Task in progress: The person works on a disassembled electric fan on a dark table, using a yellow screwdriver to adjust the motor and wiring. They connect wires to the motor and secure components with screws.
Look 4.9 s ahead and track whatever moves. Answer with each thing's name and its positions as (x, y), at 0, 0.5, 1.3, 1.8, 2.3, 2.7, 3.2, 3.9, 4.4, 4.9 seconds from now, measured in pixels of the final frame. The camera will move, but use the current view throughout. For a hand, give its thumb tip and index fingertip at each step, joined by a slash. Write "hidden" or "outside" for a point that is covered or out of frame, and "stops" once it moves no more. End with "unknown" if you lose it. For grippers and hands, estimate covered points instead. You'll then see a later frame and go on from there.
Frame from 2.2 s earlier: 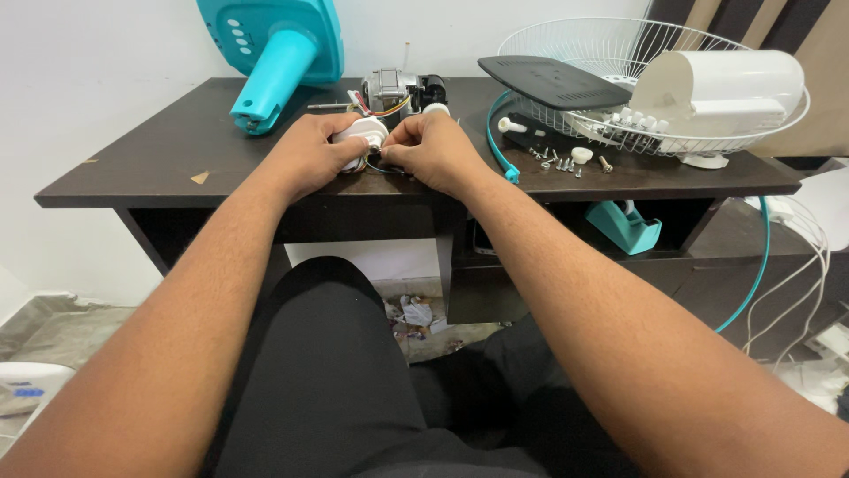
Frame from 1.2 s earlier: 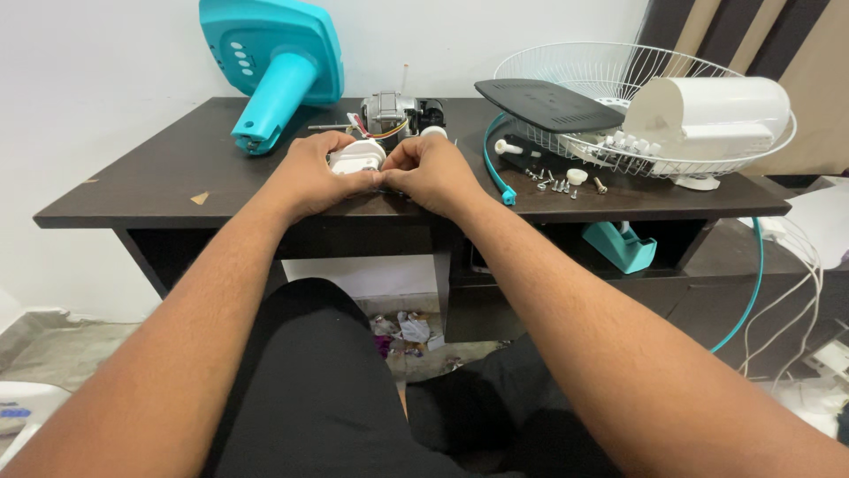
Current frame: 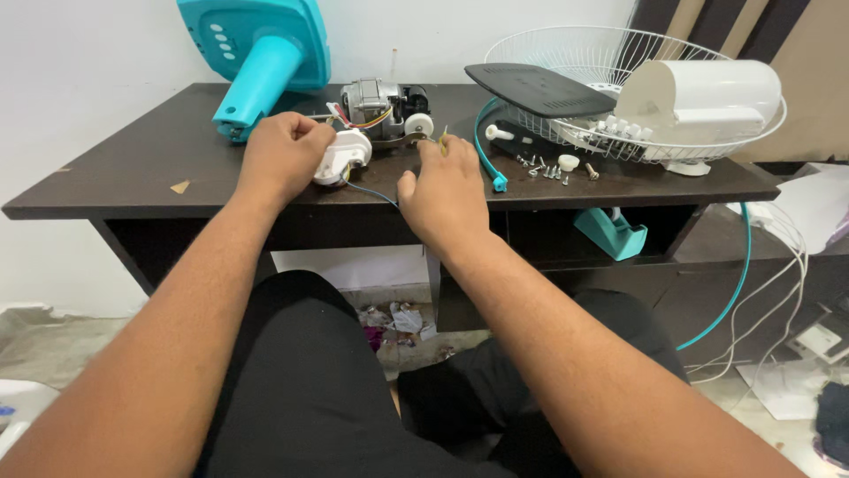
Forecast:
fan motor with white bracket and wires: (374, 114) (374, 114) (350, 132) (334, 132) (334, 129) (329, 127) (329, 121) (342, 135) (338, 134) (331, 140)
yellow screwdriver: (443, 143) hidden hidden (428, 154) (411, 143) (406, 98) (415, 106) (413, 110) (407, 107) (396, 121)
left hand: (325, 136)/(318, 142) (335, 98)/(320, 98) (396, 125)/(357, 112) (382, 112)/(348, 103) (377, 108)/(350, 103) (351, 91)/(350, 103) (359, 79)/(341, 95) (372, 94)/(344, 109) (371, 89)/(351, 105) (359, 99)/(353, 109)
right hand: (408, 173)/(421, 154) (408, 179)/(425, 173) (413, 164)/(428, 159) (422, 155)/(430, 158) (415, 143)/(414, 161) (397, 99)/(403, 101) (406, 94)/(410, 111) (428, 95)/(418, 108) (419, 101)/(410, 105) (410, 109)/(411, 123)

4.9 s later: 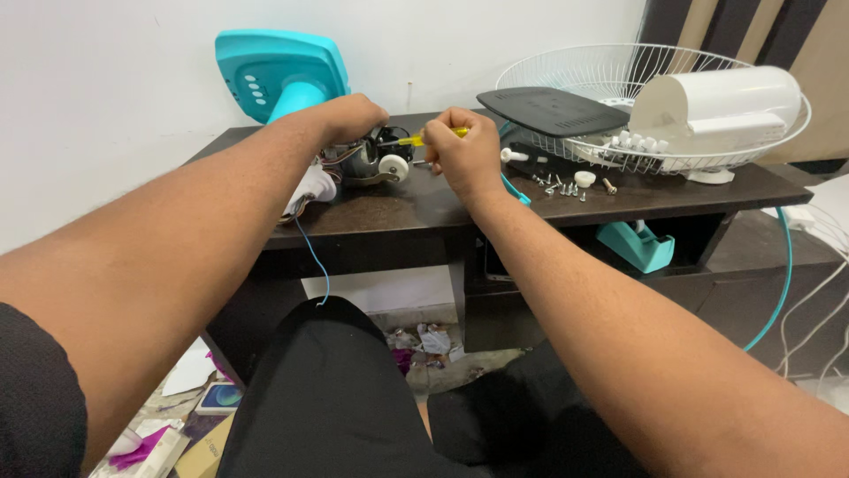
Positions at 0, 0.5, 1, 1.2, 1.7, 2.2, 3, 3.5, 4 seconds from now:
right hand: (431, 128)/(431, 140) (431, 123)/(431, 137) (427, 122)/(427, 136) (427, 122)/(426, 137) (426, 109)/(428, 142) (417, 145)/(418, 142) (428, 129)/(430, 143) (429, 134)/(428, 141) (431, 137)/(427, 141)

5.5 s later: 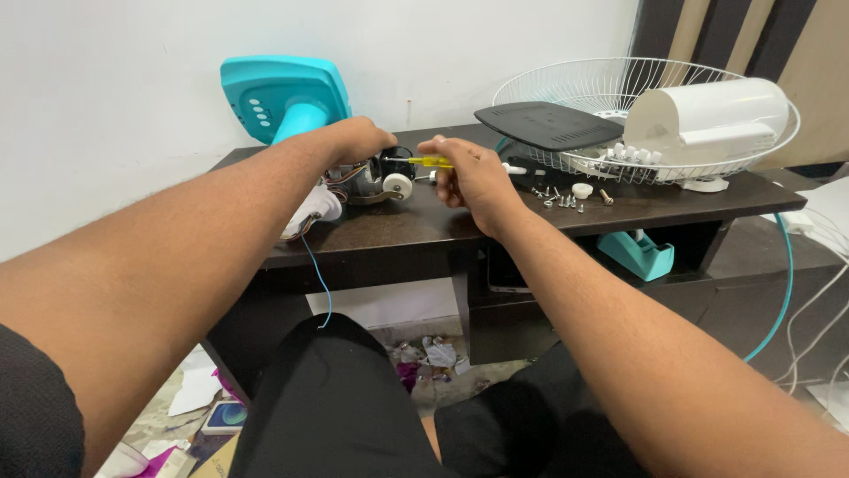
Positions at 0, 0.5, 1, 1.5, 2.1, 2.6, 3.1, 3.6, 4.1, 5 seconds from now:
yellow screwdriver: (427, 161) (431, 162) (430, 161) (451, 150) (423, 191) stops
left hand: (392, 142)/(373, 149) (393, 142)/(373, 149) (407, 138)/(372, 145) (399, 143)/(373, 149) (394, 142)/(371, 151) (388, 150)/(384, 154) stops
right hand: (438, 148)/(429, 158) (438, 148)/(427, 159) (439, 147)/(425, 158) (458, 142)/(445, 147) (415, 169)/(424, 146) (394, 166)/(395, 155) stops

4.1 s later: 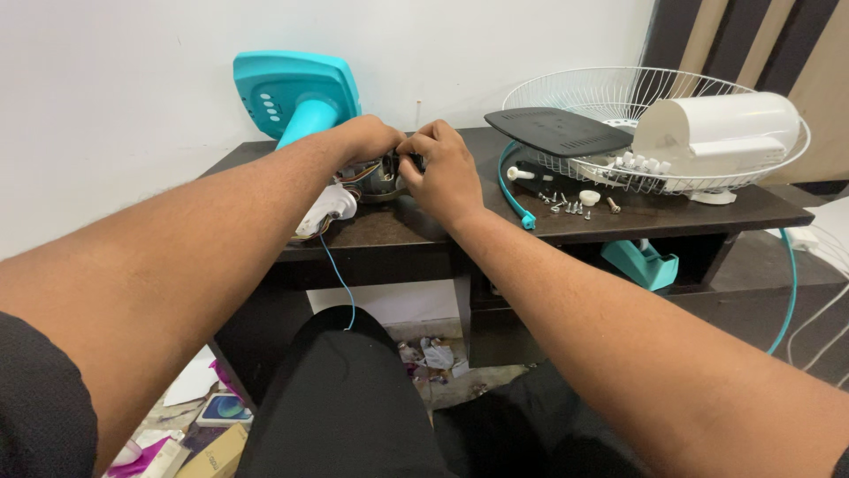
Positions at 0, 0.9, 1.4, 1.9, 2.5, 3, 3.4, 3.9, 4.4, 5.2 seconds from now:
small metal screw: hidden hidden hidden hidden hidden hidden (424, 143) (436, 130) (596, 200) (592, 212)
left hand: (402, 143)/(399, 154) (402, 143)/(399, 153) (402, 142)/(398, 153) (401, 142)/(397, 153) (403, 142)/(391, 151) (402, 139)/(382, 146) (403, 137)/(381, 143) (403, 138)/(382, 144) (402, 141)/(379, 143) (399, 139)/(373, 142)
right hand: (403, 162)/(403, 154) (403, 163)/(406, 157) (406, 161)/(410, 156) (402, 162)/(404, 153) (406, 152)/(412, 146) (431, 141)/(435, 140) (431, 146)/(429, 144) (437, 136)/(436, 134) (597, 200)/(601, 204) (597, 216)/(597, 208)

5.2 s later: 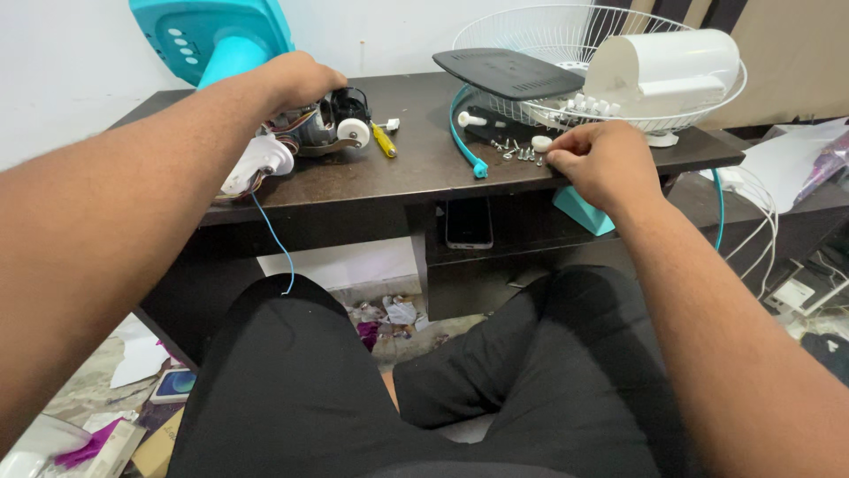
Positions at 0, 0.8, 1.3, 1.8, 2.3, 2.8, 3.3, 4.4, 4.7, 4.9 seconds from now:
fan motor with white bracket and wires: (313, 127) (315, 126) (313, 126) (314, 125) (309, 125) (313, 122) (318, 106) stops
yellow screwdriver: (382, 139) (382, 139) (382, 139) (382, 139) (382, 139) (377, 136) (385, 102) (389, 119) (392, 118) (395, 115)
left hand: (343, 80)/(314, 85) (343, 80)/(315, 82) (342, 81)/(316, 82) (342, 80)/(318, 84) (339, 76)/(320, 85) (343, 72)/(322, 82) (337, 87)/(308, 86) (362, 52)/(325, 64) (371, 97)/(335, 86) (368, 103)/(339, 86)
right hand: (552, 159)/(552, 152) (537, 166)/(554, 166) (537, 158)/(546, 158) (531, 156)/(538, 160) (386, 124)/(389, 108) (380, 136)/(394, 134) (395, 101)/(409, 121) (397, 115)/(398, 123) (401, 113)/(399, 126) (407, 107)/(399, 125)

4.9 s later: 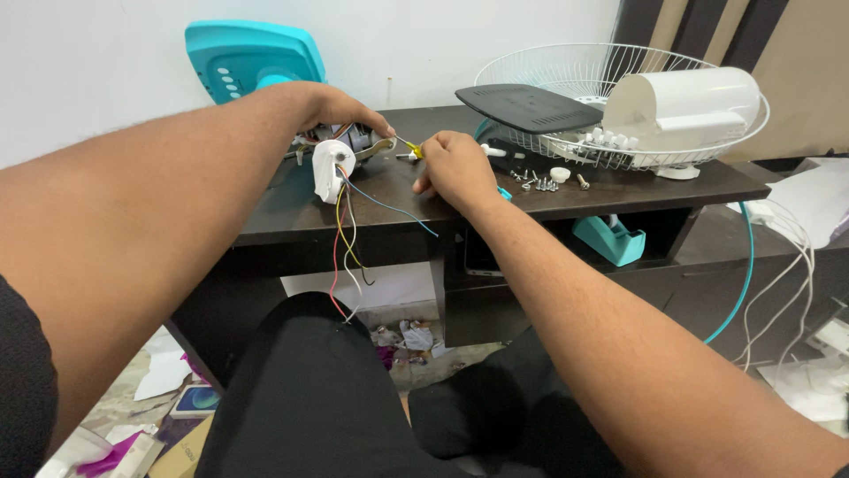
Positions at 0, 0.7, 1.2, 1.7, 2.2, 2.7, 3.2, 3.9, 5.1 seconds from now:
right hand: (427, 145)/(419, 161) (427, 147)/(424, 174) (425, 148)/(422, 172) (415, 155)/(421, 151) (419, 137)/(410, 147) (409, 154)/(407, 151) (411, 154)/(409, 152) (418, 138)/(413, 148) (414, 159)/(408, 153)

